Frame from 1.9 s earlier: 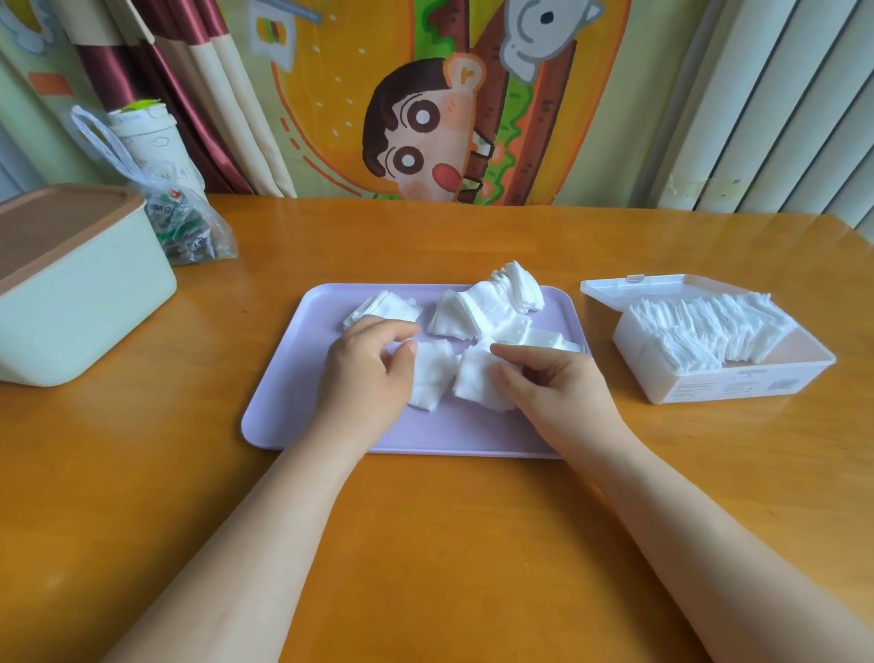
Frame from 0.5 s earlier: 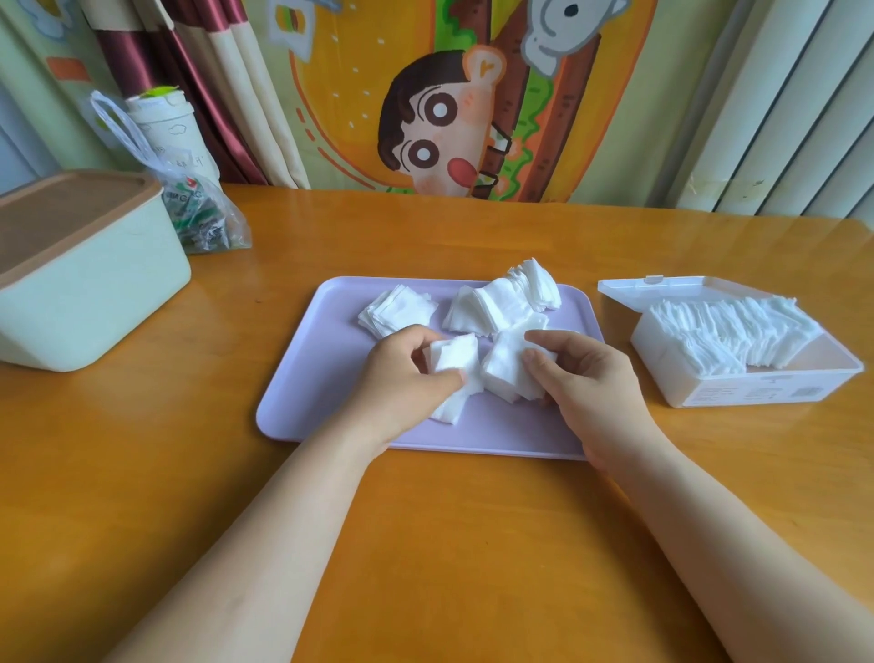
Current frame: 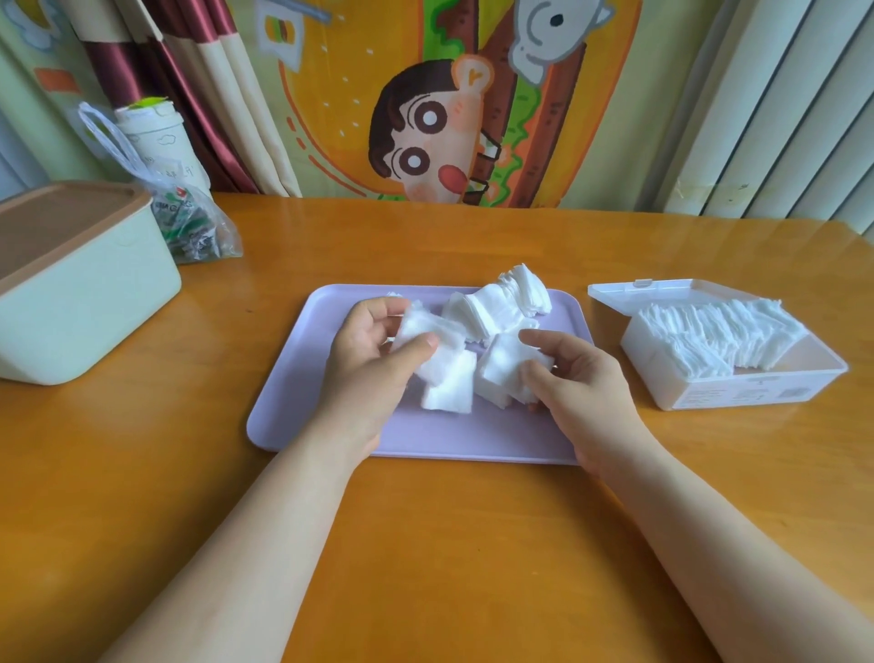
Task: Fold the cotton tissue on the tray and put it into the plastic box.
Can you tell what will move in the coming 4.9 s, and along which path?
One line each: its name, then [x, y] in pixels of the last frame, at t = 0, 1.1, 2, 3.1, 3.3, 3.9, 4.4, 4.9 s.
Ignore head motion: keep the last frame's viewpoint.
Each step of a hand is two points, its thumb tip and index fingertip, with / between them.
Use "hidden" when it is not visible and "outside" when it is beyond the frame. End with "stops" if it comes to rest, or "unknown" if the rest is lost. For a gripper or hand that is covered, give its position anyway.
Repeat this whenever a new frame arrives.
stack of white cotton tissues: [512, 365] [486, 375] [493, 372] [492, 380] [492, 382] [492, 384] [481, 382] [484, 391]
left hand: [431, 337]/[415, 310] [484, 378]/[471, 335] [434, 377]/[426, 335] [492, 383]/[481, 368] [490, 384]/[477, 371] [479, 360]/[471, 340] [462, 363]/[465, 369] [464, 371]/[467, 375]
right hand: [528, 367]/[519, 338] [494, 388]/[494, 343] [520, 360]/[513, 341] [508, 379]/[507, 350] [509, 374]/[506, 351] [502, 381]/[498, 352] [500, 372]/[506, 363] [497, 382]/[491, 354]

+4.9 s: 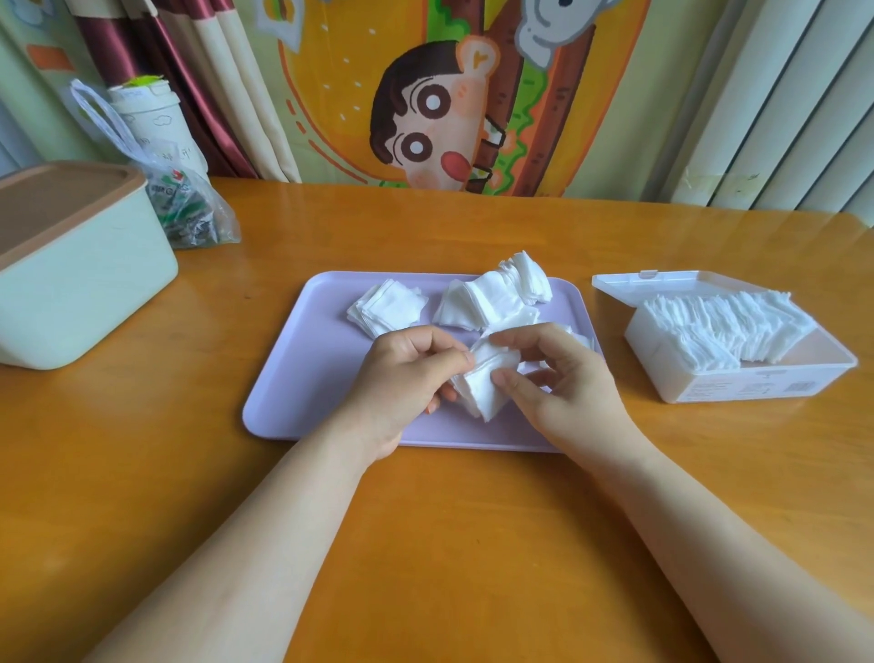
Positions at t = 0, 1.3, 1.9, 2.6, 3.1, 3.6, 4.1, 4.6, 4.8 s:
stack of white cotton tissues: [485, 381] [491, 380] [495, 365] [503, 351] [489, 355] [489, 359] [490, 366] [487, 383] [485, 384]
left hand: [465, 361]/[468, 365] [464, 354]/[484, 351] [460, 347]/[472, 342] [475, 371]/[476, 335] [480, 368]/[477, 346] [465, 366]/[479, 348] [458, 341]/[462, 357] [471, 356]/[468, 368] [480, 358]/[469, 371]
right hand: [499, 373]/[493, 344] [500, 372]/[500, 341] [511, 349]/[510, 353] [537, 331]/[540, 343] [510, 351]/[517, 357] [505, 356]/[510, 352] [496, 362]/[509, 324] [485, 393]/[485, 337] [486, 392]/[494, 346]

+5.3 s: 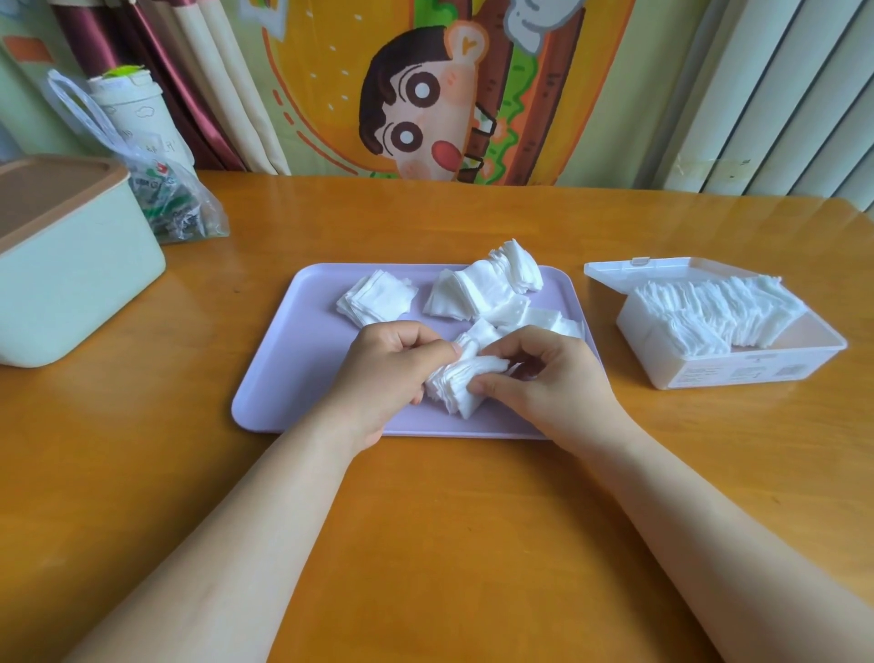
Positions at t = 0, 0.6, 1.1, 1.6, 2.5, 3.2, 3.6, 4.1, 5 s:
stack of white cotton tissues: [462, 383] [467, 392] [465, 385] [467, 389] [477, 347] [496, 345] [512, 330] [762, 282] hidden
left hand: [456, 348]/[444, 367] [453, 339]/[454, 345] [458, 350]/[467, 362] [442, 364]/[455, 368] [462, 354]/[460, 343] [489, 376]/[463, 305] [534, 355]/[510, 334] [687, 352]/[680, 308] [693, 395]/[724, 321]
right hand: [474, 384]/[486, 364] [481, 392]/[485, 381] [481, 384]/[486, 354] [490, 388]/[456, 351] [489, 350]/[483, 321] [497, 336]/[517, 299] [494, 326]/[504, 322] [757, 264]/[765, 292] [729, 334]/[757, 341]

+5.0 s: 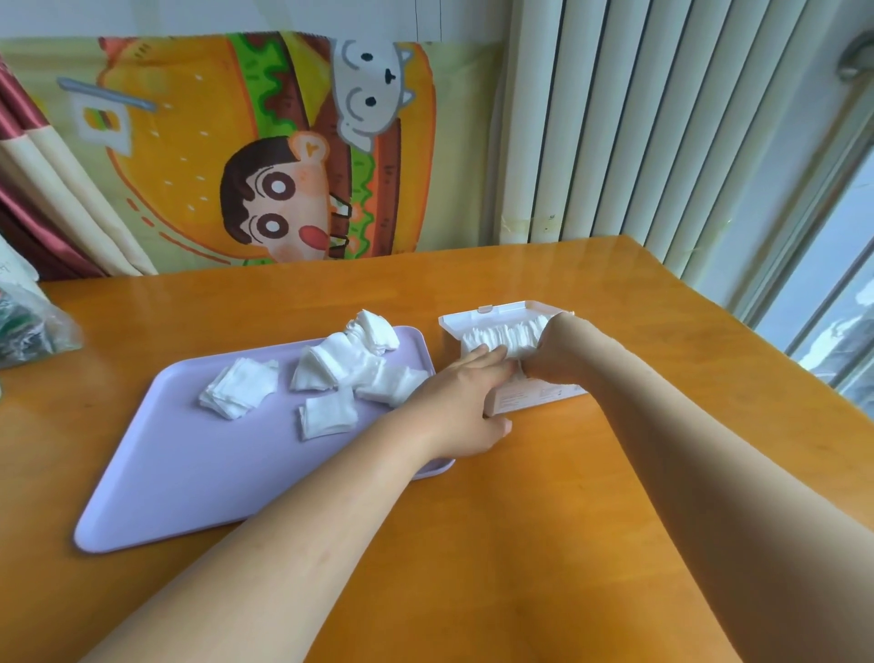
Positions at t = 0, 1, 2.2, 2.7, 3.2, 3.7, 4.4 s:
stack of white cotton tissues: [329, 364] [329, 364] [302, 360] [295, 410] [338, 399] [370, 396] [350, 410]
white cotton tissue square: [328, 414] [328, 414] [328, 414] [328, 414] [328, 414] [314, 428] [329, 437]
left hand: [509, 415]/[522, 351] [335, 440]/[352, 437] [304, 377]/[304, 359] [289, 417]/[287, 407] [315, 394]/[322, 391] [321, 434]/[317, 427] [327, 440]/[323, 391]
right hand: [534, 360]/[550, 362] [375, 402]/[382, 405] [405, 327]/[396, 341] [364, 393]/[371, 380] [339, 399]/[349, 399] [381, 395]/[377, 392] [368, 420]/[356, 403]

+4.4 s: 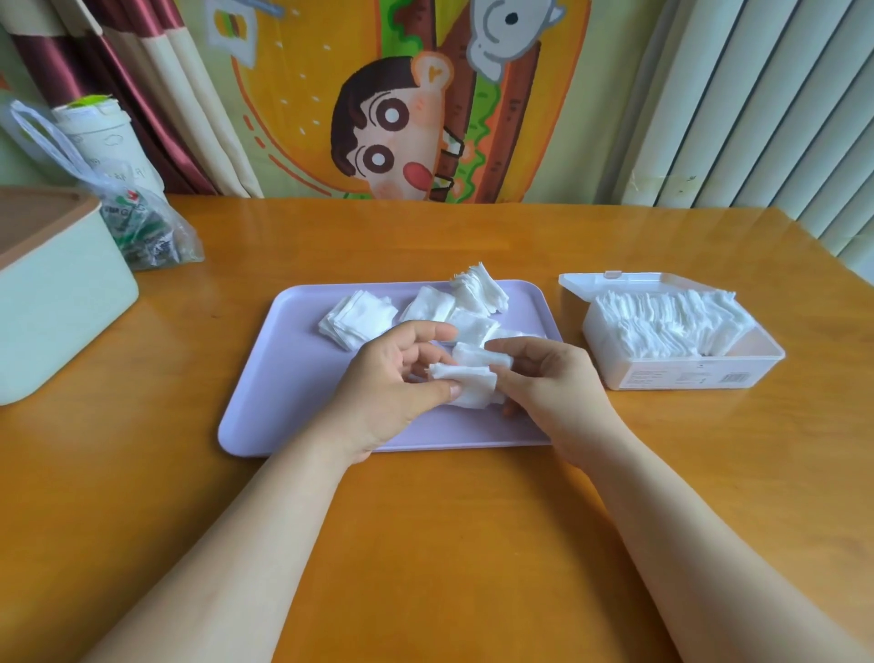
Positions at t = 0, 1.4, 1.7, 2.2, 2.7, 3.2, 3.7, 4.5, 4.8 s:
stack of white cotton tissues: [481, 361] [461, 364] [457, 359] [507, 351] [525, 342] [493, 352] [470, 378] [469, 374] [470, 367]
left hand: [457, 388]/[457, 337] [459, 380]/[452, 358] [462, 371]/[459, 367] [437, 356]/[453, 330] [452, 339]/[458, 340] [440, 353]/[443, 340] [461, 379]/[465, 364] [467, 395]/[460, 344] [470, 388]/[467, 360]
right hand: [497, 374]/[488, 354] [493, 367]/[485, 350] [495, 374]/[476, 351] [512, 352]/[521, 347] [535, 341]/[541, 332] [503, 357]/[508, 338] [490, 381]/[476, 361] [489, 386]/[473, 356] [495, 384]/[469, 335]

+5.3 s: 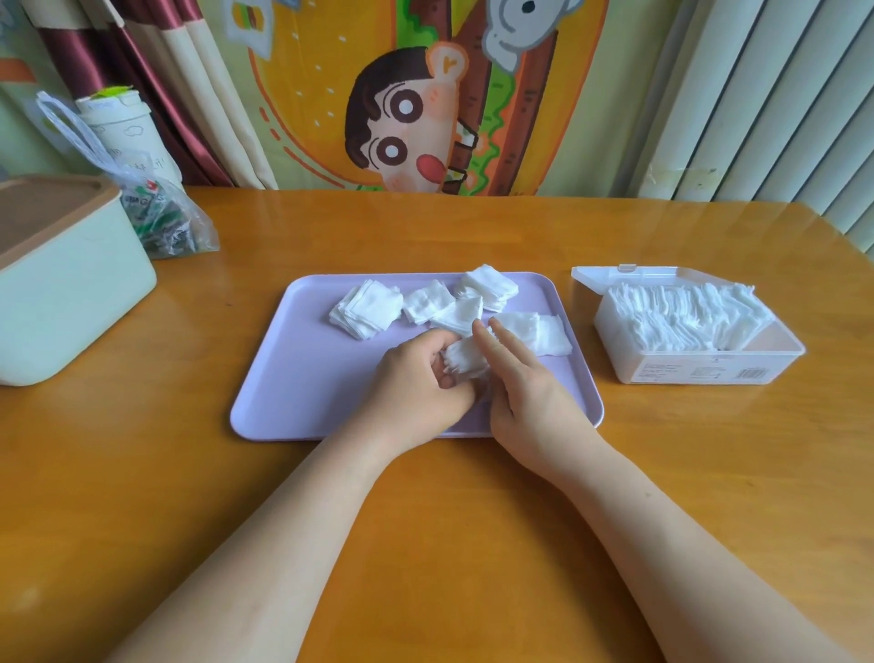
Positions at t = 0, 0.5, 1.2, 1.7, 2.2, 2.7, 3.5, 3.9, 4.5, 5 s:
stack of white cotton tissues: [466, 358] [476, 351] [634, 299] [599, 318] [684, 262] [686, 314] hidden hidden hidden hidden
white cotton tissue square: [516, 329] [516, 329] [516, 329] [516, 329] [516, 329] [516, 329] [516, 329] [490, 340] [456, 354] [446, 349]
white cotton tissue square: [552, 335] [552, 335] [552, 335] [552, 335] [552, 335] [552, 335] [552, 335] [525, 341] [494, 347] [488, 325]
left hand: [475, 382]/[476, 362] [473, 362]/[478, 342] [613, 387]/[599, 377] [601, 399]/[588, 397] [575, 326]/[585, 311] [653, 346]/[665, 345] [634, 351]/[660, 352] [482, 340]/[500, 347] [459, 361]/[457, 319] [452, 363]/[437, 355]
right hand: [504, 381]/[479, 323] [488, 365]/[489, 318] [643, 304]/[671, 318] [605, 320]/[633, 338] [686, 266]/[696, 262] [679, 331]/[705, 321] [666, 323]/[688, 343] [519, 324]/[507, 322] [506, 357]/[491, 321] [489, 346]/[496, 336]

